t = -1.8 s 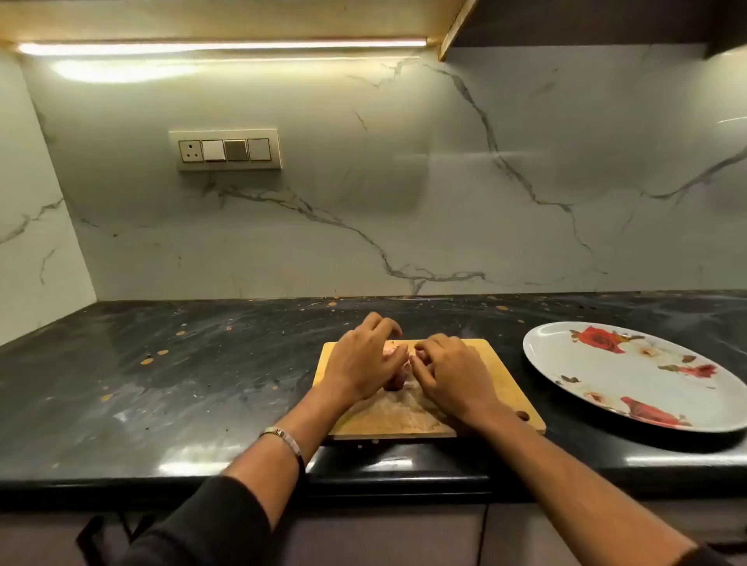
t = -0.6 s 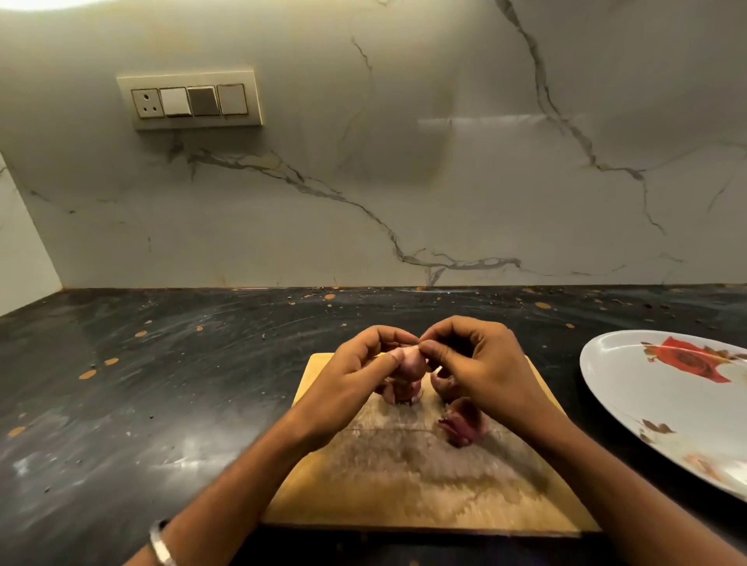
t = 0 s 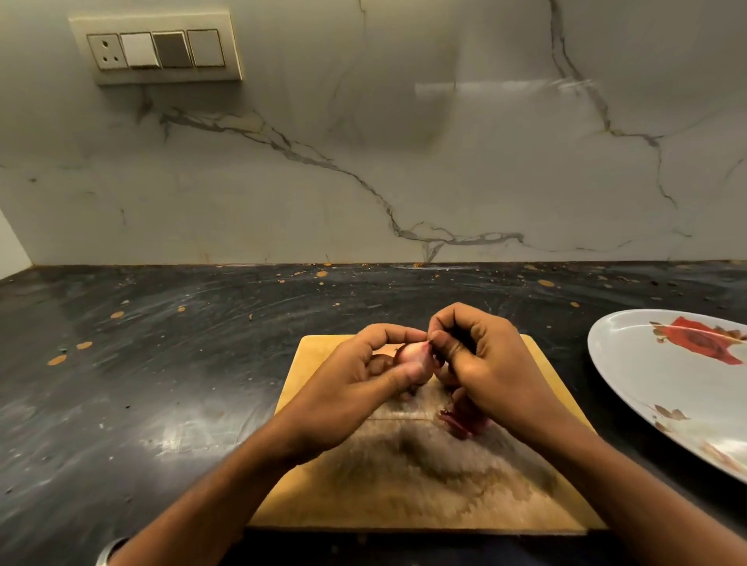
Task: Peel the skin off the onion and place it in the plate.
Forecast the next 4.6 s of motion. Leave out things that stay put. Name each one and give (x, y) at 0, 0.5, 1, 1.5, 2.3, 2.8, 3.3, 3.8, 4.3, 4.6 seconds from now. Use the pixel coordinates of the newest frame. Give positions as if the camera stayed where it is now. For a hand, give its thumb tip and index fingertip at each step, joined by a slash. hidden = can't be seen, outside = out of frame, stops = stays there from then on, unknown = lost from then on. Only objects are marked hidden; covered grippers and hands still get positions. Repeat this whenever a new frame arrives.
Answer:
small red onion: (416, 361) (416, 365) (413, 361) (374, 314) (387, 333) (398, 346) (380, 327) (389, 339) (395, 346) (395, 346)
left hand: (422, 375)/(426, 339) (411, 365)/(424, 341) (407, 362)/(422, 337) (354, 309)/(382, 293) (387, 351)/(393, 313) (405, 371)/(400, 325) (368, 326)/(387, 301) (390, 352)/(397, 320) (400, 365)/(400, 330) (394, 359)/(404, 327)
right hand: (432, 336)/(429, 346) (433, 343)/(431, 357) (431, 342)/(432, 358) (403, 392)/(396, 395) (407, 325)/(397, 317) (415, 337)/(410, 338) (427, 344)/(413, 358) (411, 333)/(404, 324) (413, 343)/(409, 345) (418, 339)/(416, 341)

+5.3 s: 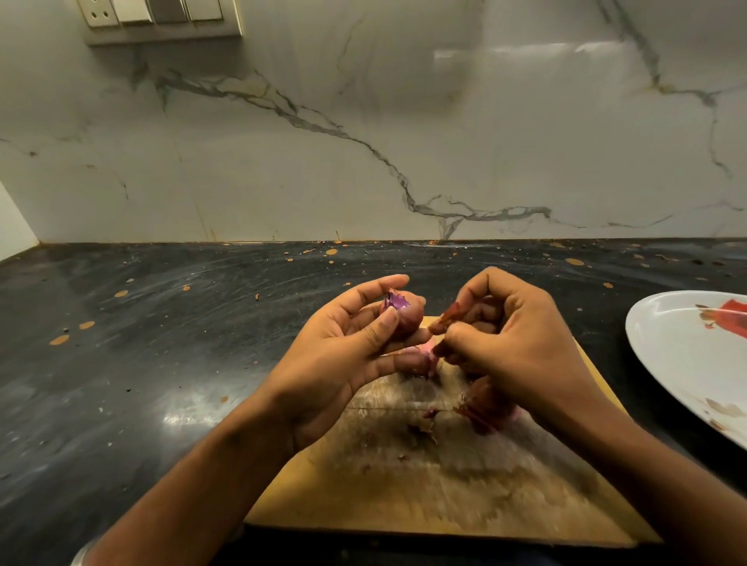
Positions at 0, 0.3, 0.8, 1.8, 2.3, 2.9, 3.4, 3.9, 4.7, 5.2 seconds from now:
small red onion: (403, 313) (397, 311) (408, 330) (406, 320) (411, 331) (409, 328) (412, 324) (388, 304) (409, 323) (413, 323)
left hand: (393, 319)/(408, 284) (392, 319)/(405, 287) (413, 352)/(417, 308) (404, 334)/(414, 297) (418, 354)/(420, 308) (418, 356)/(414, 304) (409, 339)/(415, 298) (378, 305)/(396, 279) (410, 334)/(415, 304) (406, 325)/(419, 297)
right hand: (447, 326)/(449, 321) (427, 325)/(425, 326) (431, 324)/(423, 321) (443, 320)/(436, 312) (430, 324)/(428, 328) (434, 326)/(431, 328) (434, 318)/(437, 323) (434, 348)/(432, 336) (432, 324)/(426, 320) (439, 315)/(435, 320)

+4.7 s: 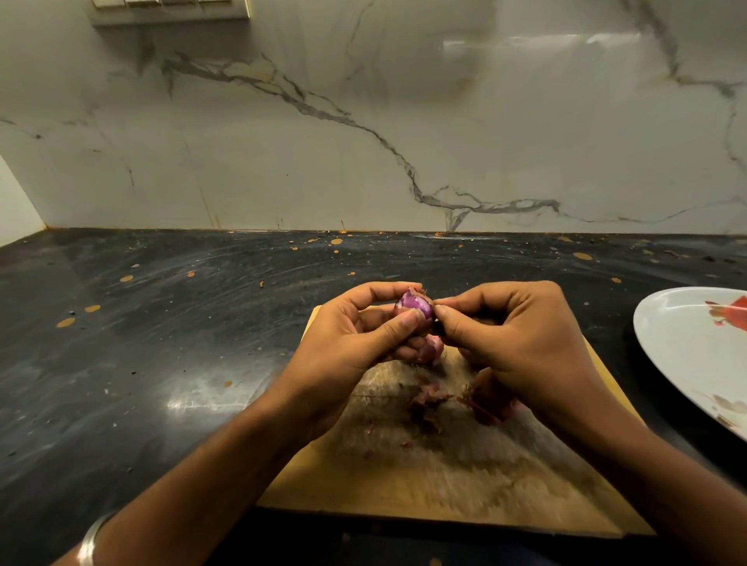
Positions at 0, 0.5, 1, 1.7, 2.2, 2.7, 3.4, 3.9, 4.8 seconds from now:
small red onion: (414, 312) (419, 312) (408, 300) (409, 319) (412, 306) (401, 298) (411, 314) (419, 323) (412, 320)
left hand: (415, 322)/(421, 292) (412, 313)/(425, 286) (396, 303)/(410, 282) (421, 344)/(411, 307) (402, 311)/(418, 278) (382, 293)/(402, 269) (413, 328)/(421, 296) (423, 339)/(423, 300) (417, 339)/(418, 299)
right hand: (438, 313)/(432, 308) (445, 304)/(442, 308) (454, 312)/(452, 306) (431, 318)/(426, 313) (450, 302)/(455, 311) (433, 340)/(437, 335) (435, 312)/(426, 308) (439, 316)/(436, 319) (430, 310)/(421, 300)

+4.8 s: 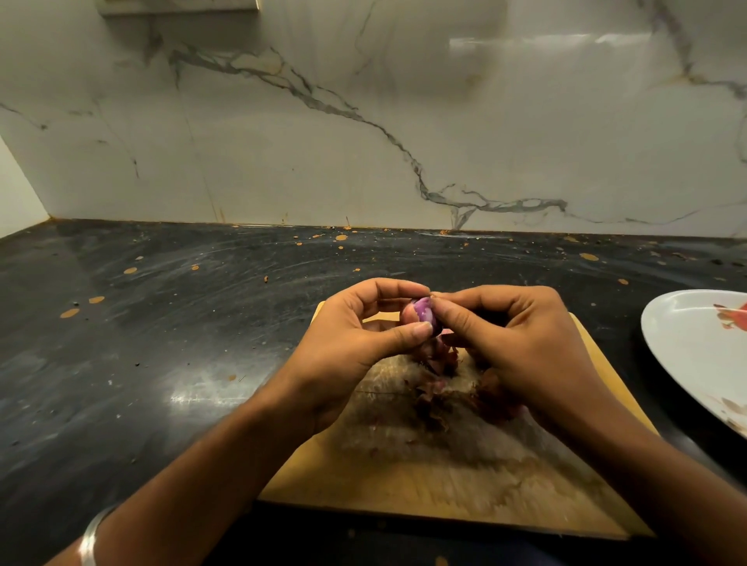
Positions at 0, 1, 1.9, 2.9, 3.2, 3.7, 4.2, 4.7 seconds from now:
small red onion: (420, 316) (420, 305) (407, 296) (421, 313) (414, 303) (403, 292) (416, 304) (415, 308)
left hand: (426, 336)/(426, 295) (408, 301)/(429, 278) (398, 299)/(412, 272) (427, 333)/(429, 288) (399, 295)/(417, 274) (388, 287)/(407, 272) (401, 298)/(419, 286) (406, 306)/(415, 291)
right hand: (439, 307)/(430, 297) (466, 299)/(459, 297) (442, 327)/(446, 313) (444, 313)/(448, 316) (457, 312)/(462, 317) (439, 324)/(429, 323) (443, 308)/(437, 295) (443, 310)/(435, 305)

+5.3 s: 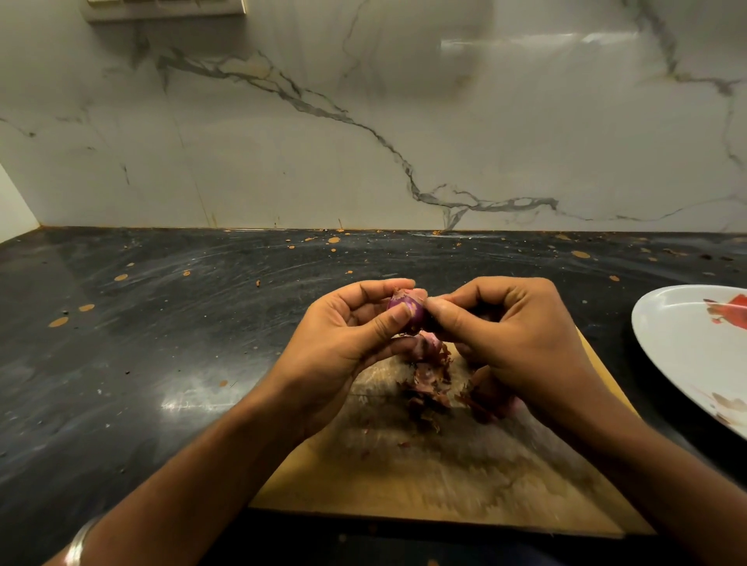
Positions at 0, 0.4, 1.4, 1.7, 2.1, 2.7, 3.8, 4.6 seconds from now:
small red onion: (407, 312) (410, 320) (403, 296) (393, 300) (386, 287) (377, 284) (406, 304) (414, 314)
left hand: (403, 315)/(412, 289) (417, 332)/(419, 302) (384, 294)/(401, 270) (388, 293)/(404, 273) (372, 278)/(394, 270) (362, 272)/(382, 270) (412, 335)/(407, 285) (424, 339)/(420, 292)
right hand: (431, 305)/(428, 312) (433, 319)/(431, 325) (461, 303)/(470, 312) (453, 308)/(465, 316) (445, 310)/(463, 320) (444, 333)/(417, 324) (437, 304)/(428, 294) (441, 313)/(438, 315)

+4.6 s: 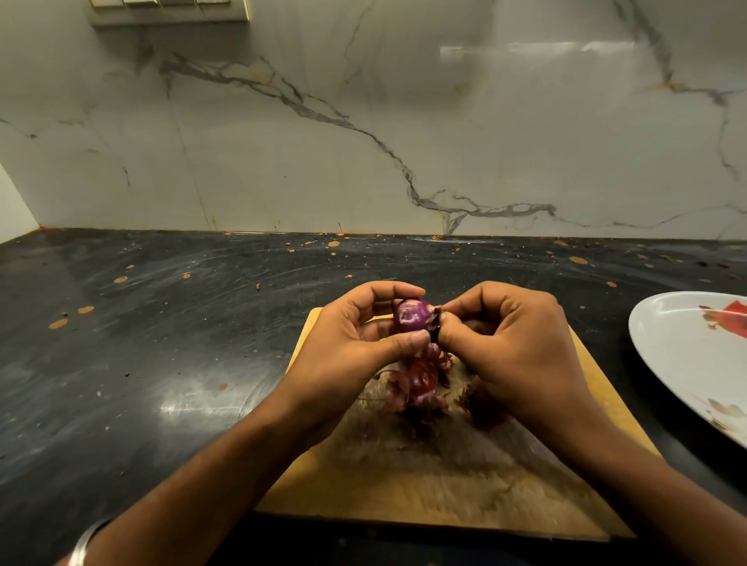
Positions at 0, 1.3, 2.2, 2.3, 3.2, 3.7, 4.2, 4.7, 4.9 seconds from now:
small red onion: (414, 319) (408, 316) (405, 322) (403, 318) (406, 303) (400, 308) (402, 309) (392, 299) (407, 308)
left hand: (424, 343)/(421, 297) (408, 322)/(427, 292) (387, 295)/(425, 300) (384, 293)/(424, 299) (397, 302)/(417, 280) (402, 308)/(421, 293) (400, 306)/(421, 288) (387, 300)/(401, 282) (405, 315)/(415, 287)
right hand: (440, 318)/(438, 320) (428, 323)/(426, 329) (440, 331)/(438, 337) (440, 327)/(438, 333) (429, 307)/(428, 316) (428, 315)/(428, 324) (439, 319)/(456, 325) (422, 317)/(421, 309) (431, 307)/(425, 297)

